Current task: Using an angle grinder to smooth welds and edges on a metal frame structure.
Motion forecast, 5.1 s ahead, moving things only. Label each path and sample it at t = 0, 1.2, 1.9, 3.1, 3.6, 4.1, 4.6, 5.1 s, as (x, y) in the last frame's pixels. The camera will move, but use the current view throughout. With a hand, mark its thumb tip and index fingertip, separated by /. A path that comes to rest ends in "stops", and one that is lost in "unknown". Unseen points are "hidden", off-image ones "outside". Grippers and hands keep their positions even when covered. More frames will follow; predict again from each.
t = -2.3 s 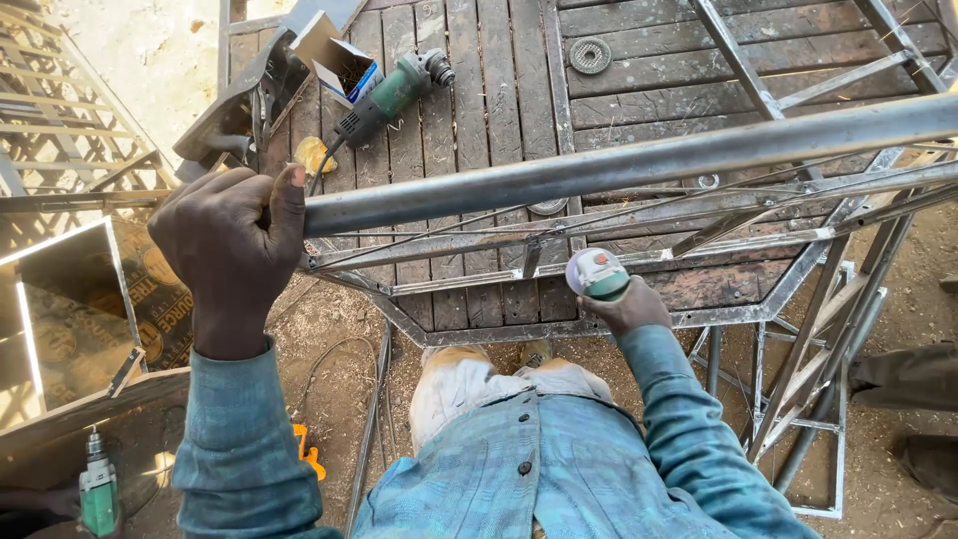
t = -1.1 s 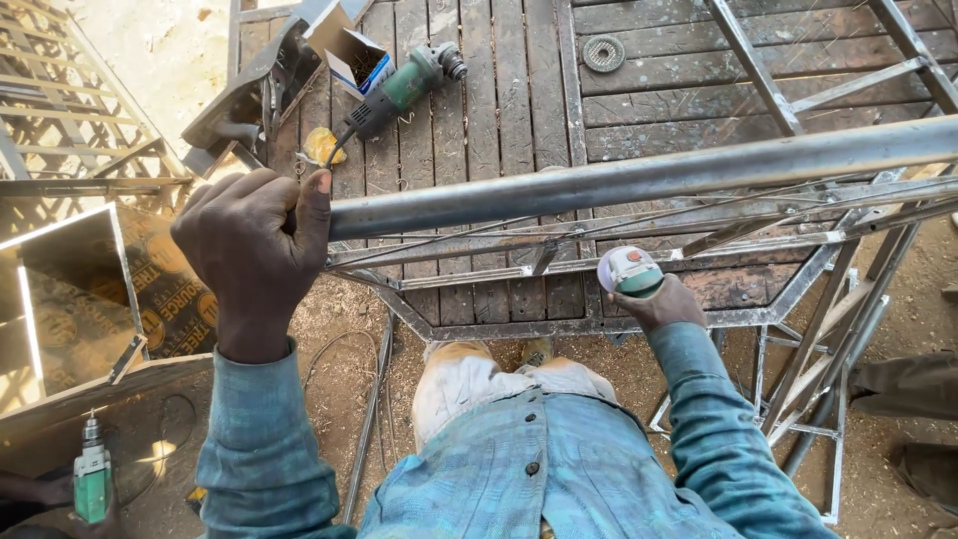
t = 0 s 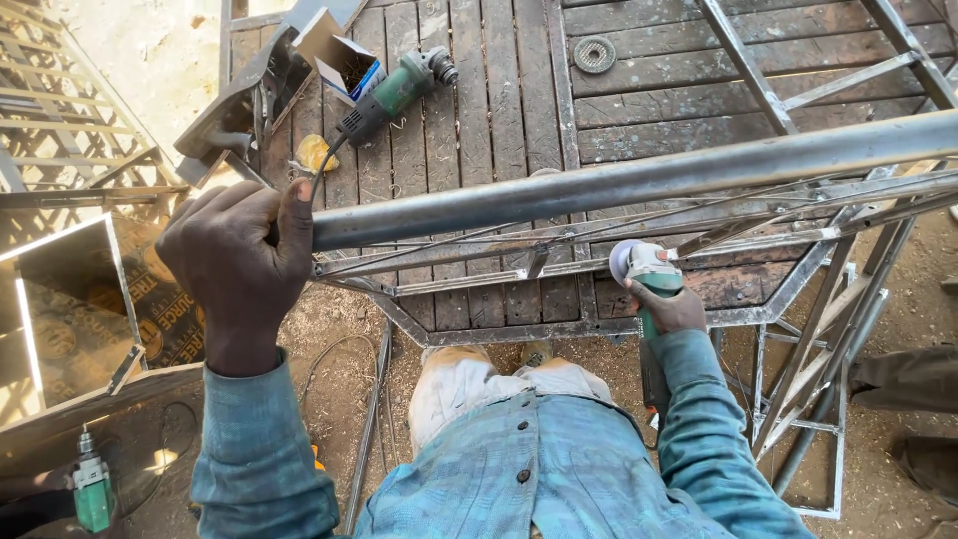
green angle grinder with silver head and sanding disc: (654, 287) (664, 289) (666, 289) (635, 304) (675, 302) (621, 301) (671, 298) (674, 301)
welded metal frame with round pipe: (666, 208) (701, 206) (708, 217) (701, 219) (702, 217) (696, 210) stops
left hand: (300, 180)/(280, 242) (306, 188)/(288, 249) (303, 207)/(287, 270) (299, 195)/(288, 265) (304, 191)/(287, 259) (295, 181)/(283, 251) (302, 185)/(287, 249) (304, 184)/(288, 249)
right hand: (629, 285)/(649, 286) (640, 278)/(661, 289) (643, 273)/(663, 280) (611, 290)/(622, 302) (661, 276)/(667, 290) (597, 295)/(607, 308) (650, 280)/(663, 286) (651, 285)/(669, 295)

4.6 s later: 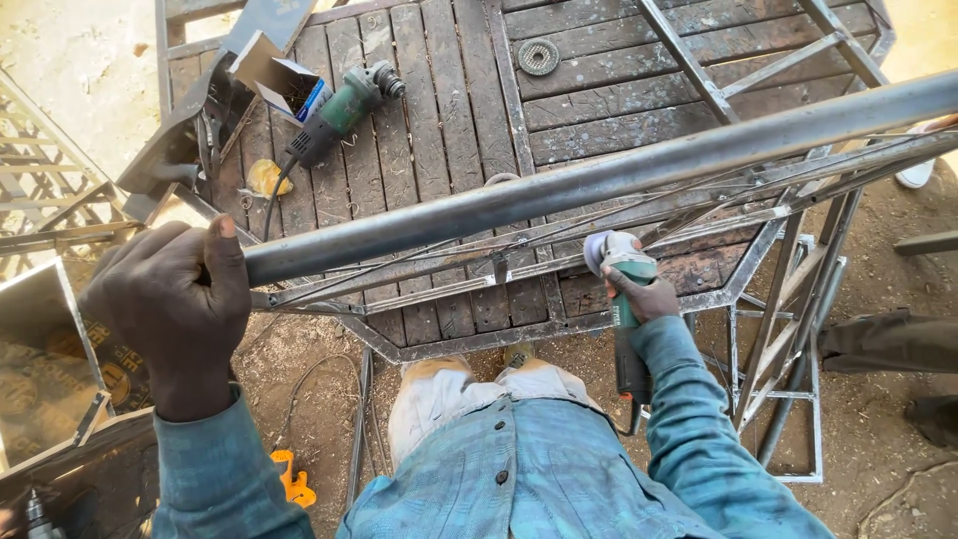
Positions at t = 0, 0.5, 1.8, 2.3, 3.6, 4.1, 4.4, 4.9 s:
green angle grinder with silver head and sanding disc: (629, 287) (633, 290) (661, 373) (620, 285) (603, 265) (604, 296) (609, 288) (608, 286)
welded metal frame with round pipe: (629, 202) (629, 202) (570, 216) (566, 234) (577, 232) (570, 229) stops
left hand: (218, 216)/(212, 282) (220, 214)/(212, 283) (340, 240)/(280, 209) (428, 214)/(362, 214) (424, 195)/(372, 193) (422, 192)/(369, 192) stops
right hand: (606, 272)/(621, 277) (608, 277)/(628, 284) (635, 361)/(653, 361) (595, 305)/(634, 301) (579, 282)/(619, 271) (579, 316)/(625, 308) (583, 309)/(626, 304) (581, 304)/(622, 301)

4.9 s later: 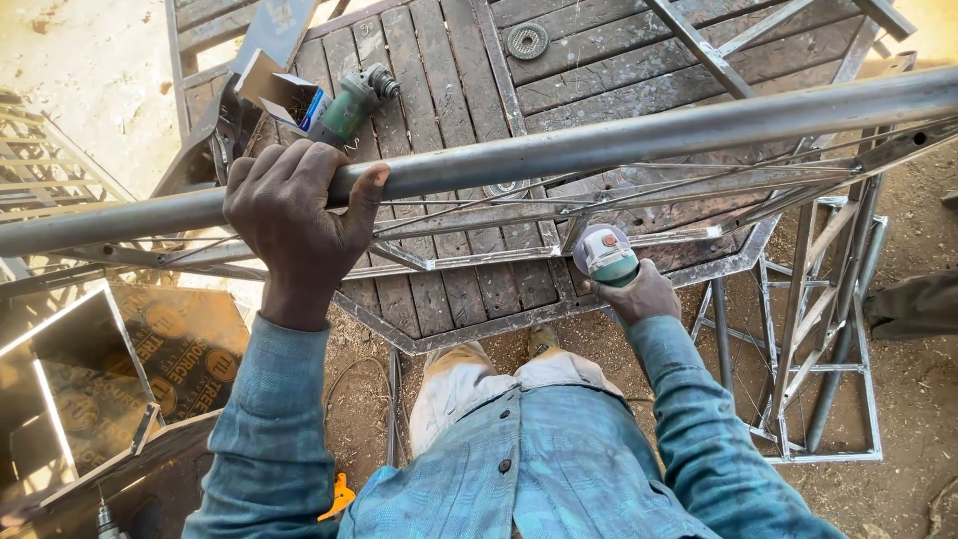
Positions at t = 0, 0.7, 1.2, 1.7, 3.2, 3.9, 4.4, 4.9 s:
green angle grinder with silver head and sanding disc: (612, 262) (607, 269) (612, 251) (608, 248) (687, 266) (684, 262) (690, 265) (692, 270)
welded metal frame with round pipe: (542, 199) (536, 197) (531, 198) (518, 193) (523, 195) (543, 192) (555, 190) (562, 191)
left hand: (386, 168)/(346, 178) (388, 171)/(346, 179) (388, 172)/(346, 180) (389, 166)/(345, 179) (388, 165)/(347, 176) (417, 190)/(340, 182) stops
right hand: (585, 282)/(630, 276) (579, 290)/(626, 285) (592, 277)/(634, 267) (586, 271)/(628, 255) (650, 265)/(689, 273) (661, 245)/(701, 262) (665, 248)/(703, 266) (666, 256)/(706, 269)

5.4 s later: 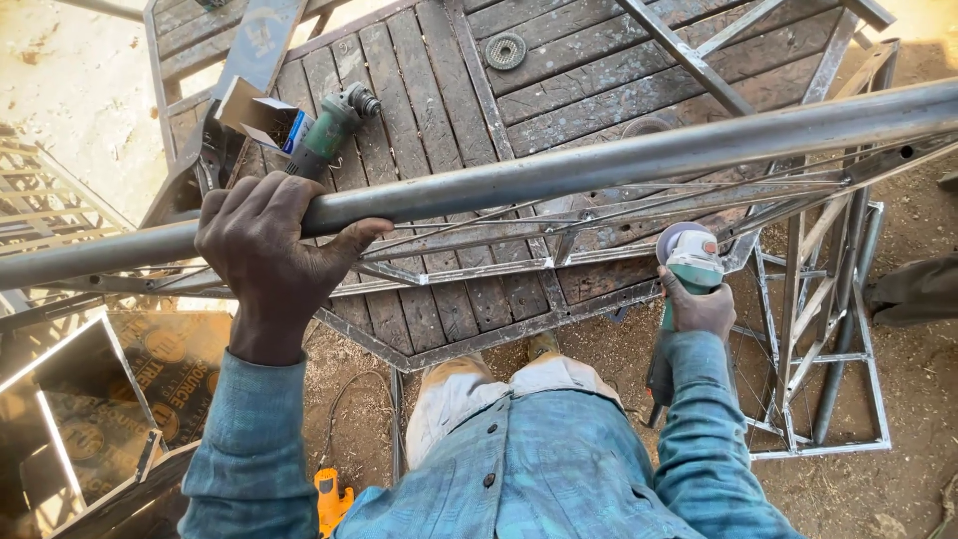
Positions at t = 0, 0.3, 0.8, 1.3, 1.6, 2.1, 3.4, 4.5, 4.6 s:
green angle grinder with silver head and sanding disc: (686, 283) (689, 284) (679, 266) (670, 278) (679, 267) (689, 305) (706, 333) (706, 384) (707, 379)
welded metal frame with round pipe: (539, 214) (542, 216) (540, 219) (540, 215) (538, 212) (534, 212) (533, 219) (522, 173) (512, 176)
left hand: (393, 221)/(318, 214) (393, 223)/(319, 215) (395, 231)/(321, 220) (396, 223)/(321, 216) (398, 224)/(323, 213) (392, 223)/(319, 213) (400, 227)/(319, 223) (422, 203)/(369, 194) (430, 218)/(364, 178)
right hand: (660, 267)/(698, 284) (667, 264)/(695, 285) (663, 235)/(694, 258) (645, 255)/(674, 273) (661, 237)/(689, 261) (674, 282)/(691, 299) (696, 309)/(709, 316) (694, 363)/(712, 385) (694, 361)/(717, 381)

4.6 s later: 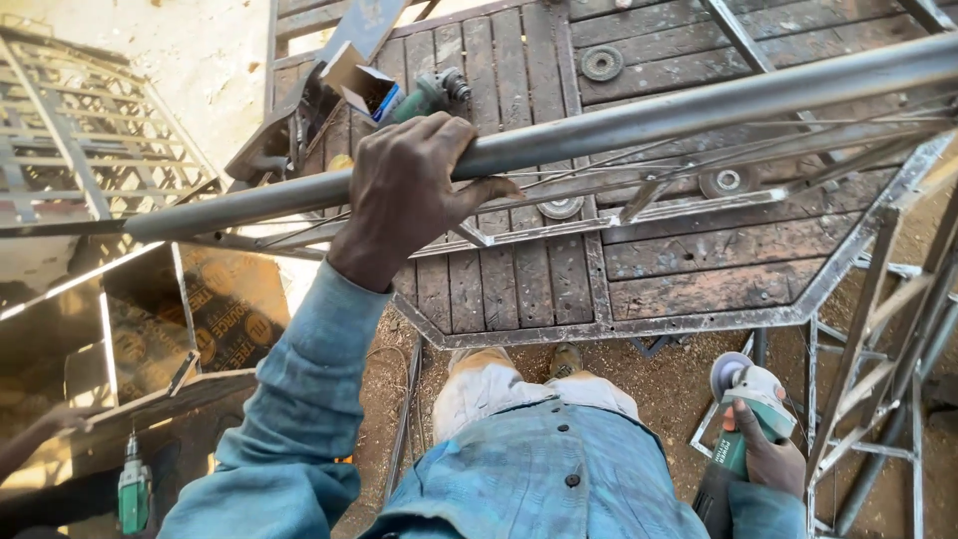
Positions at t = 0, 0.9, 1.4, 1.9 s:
welded metal frame with round pipe: (614, 168) (594, 176) (593, 226) (571, 247)
left hand: (525, 192)/(471, 144) (348, 187)/(273, 208) (363, 248)/(355, 238) (403, 222)/(321, 215)

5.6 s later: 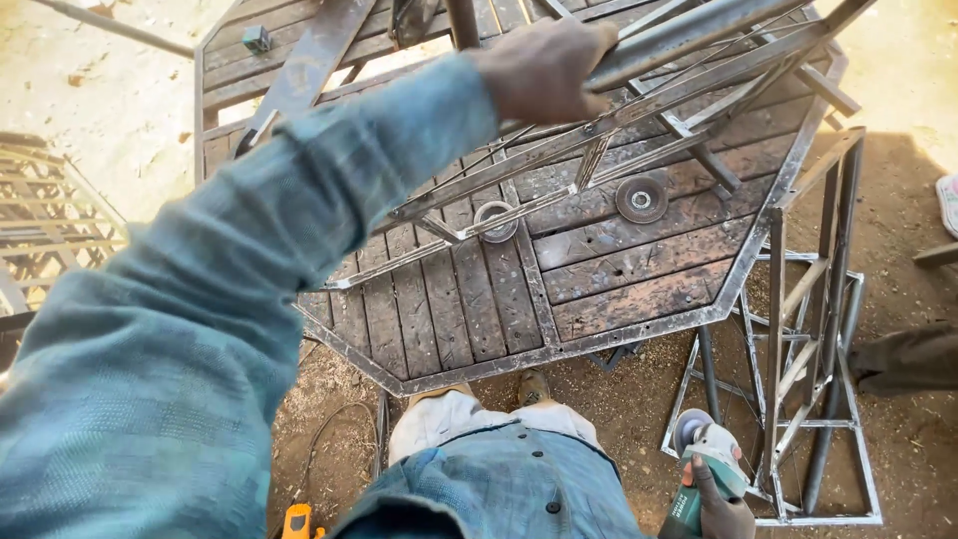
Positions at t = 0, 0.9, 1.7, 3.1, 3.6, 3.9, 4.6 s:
green angle grinder with silver head and sanding disc: (707, 473) (623, 364) (322, 327) (269, 294) (272, 296) (253, 306) (312, 285)
welded metal frame with round pipe: (621, 112) (507, 139) (314, 213) (271, 213) (267, 218) (278, 218) (269, 216)
left hand: (606, 105)/(598, 72) (138, 186)/(164, 231) (180, 254)/(187, 198) (189, 251)/(205, 204) (191, 257)/(204, 211) (195, 256)/(202, 208) (193, 256)/(201, 216)
right hand: (694, 457)/(699, 485) (594, 363)/(620, 367) (287, 366)/(337, 327) (226, 327)/(277, 307) (229, 330)/(283, 301) (207, 338)/(261, 316) (275, 314)/(327, 301)

